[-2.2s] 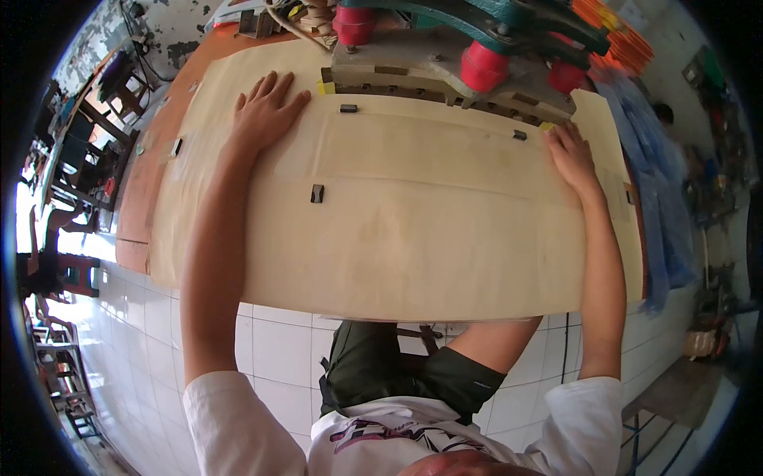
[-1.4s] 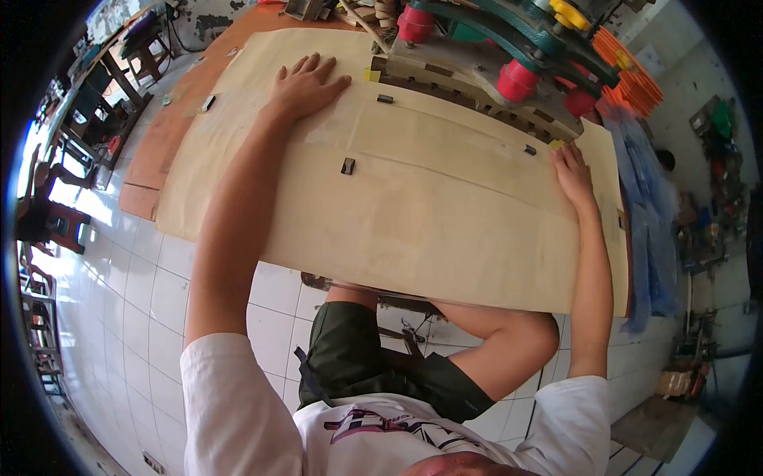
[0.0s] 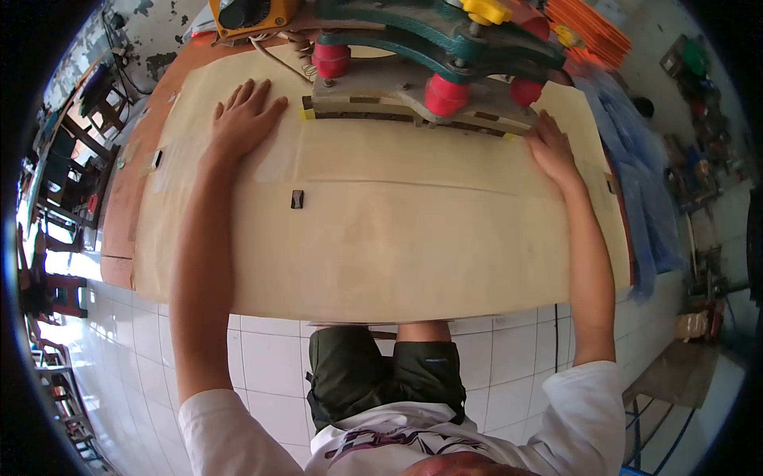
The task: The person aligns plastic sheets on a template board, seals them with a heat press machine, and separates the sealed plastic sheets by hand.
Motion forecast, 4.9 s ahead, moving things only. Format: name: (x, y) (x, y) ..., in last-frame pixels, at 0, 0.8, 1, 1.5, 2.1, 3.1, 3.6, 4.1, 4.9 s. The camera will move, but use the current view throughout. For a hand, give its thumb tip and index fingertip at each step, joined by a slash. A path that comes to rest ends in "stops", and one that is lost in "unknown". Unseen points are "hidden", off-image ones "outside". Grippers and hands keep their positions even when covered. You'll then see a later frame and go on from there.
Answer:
clear plastic sheet: hidden hidden hidden hidden hidden (648, 169) (643, 190) (671, 195) (466, 288)

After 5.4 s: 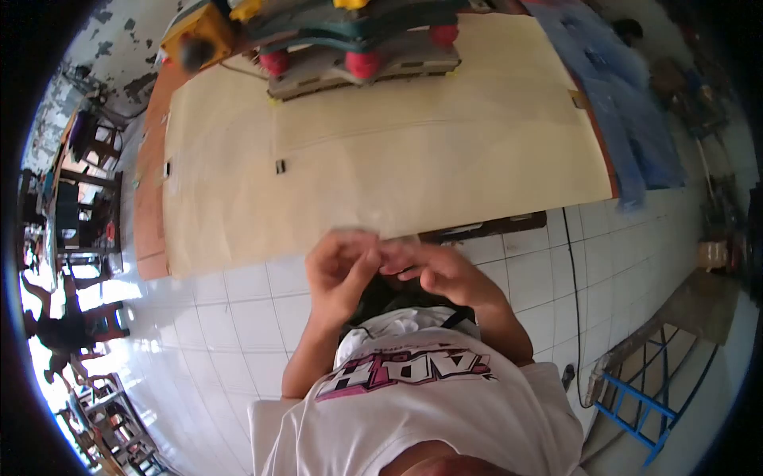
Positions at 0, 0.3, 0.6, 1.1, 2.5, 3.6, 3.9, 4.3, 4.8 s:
clear plastic sheet: (379, 250) (379, 272) (389, 272) (388, 273) (414, 267) (488, 241) (479, 250) (485, 247) (489, 250)
left hand: (369, 254)/(369, 238) (359, 307)/(360, 301) (329, 325)/(337, 321) (274, 332)/(279, 328) (220, 340)/(222, 331) (290, 198)/(307, 187) (271, 205)/(283, 189) (288, 187)/(265, 139) (317, 196)/(324, 171)
right hand: (424, 278)/(391, 259) (468, 239)/(411, 203) (487, 220)/(442, 182) unknown

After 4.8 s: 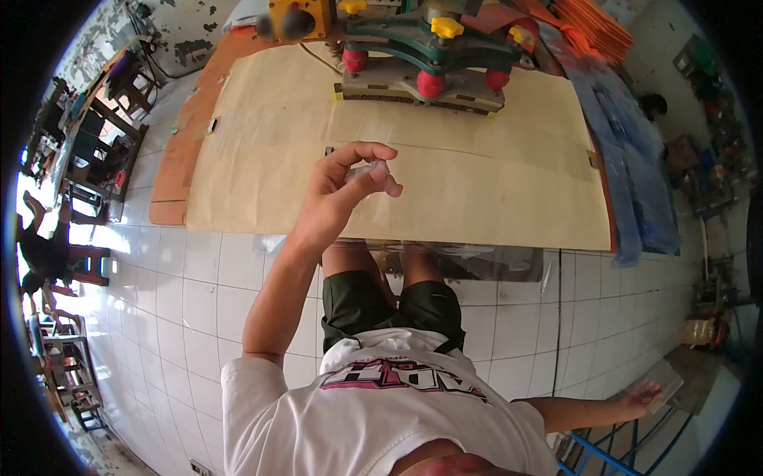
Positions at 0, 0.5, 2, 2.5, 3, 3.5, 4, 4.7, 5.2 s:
clear plastic sheet: (501, 268) (489, 269) (429, 223) (415, 142) (413, 139) (417, 142) (423, 129) (421, 132) (472, 169)
left hand: (381, 172)/(391, 155) (354, 211)/(345, 181) (174, 199)/(169, 187) (216, 134)/(205, 127) (218, 135)/(198, 133) (215, 133)/(200, 131) (220, 125)/(205, 120) (221, 124)/(207, 121) (222, 114)/(221, 110)
right hand: (661, 395)/(659, 386) (659, 391)/(659, 384) (643, 246)/(639, 240) (597, 178)/(596, 182) (600, 178)/(605, 180) (598, 174)/(608, 170) (587, 168)/(598, 165) (590, 167)/(597, 165) (655, 249)/(652, 243)

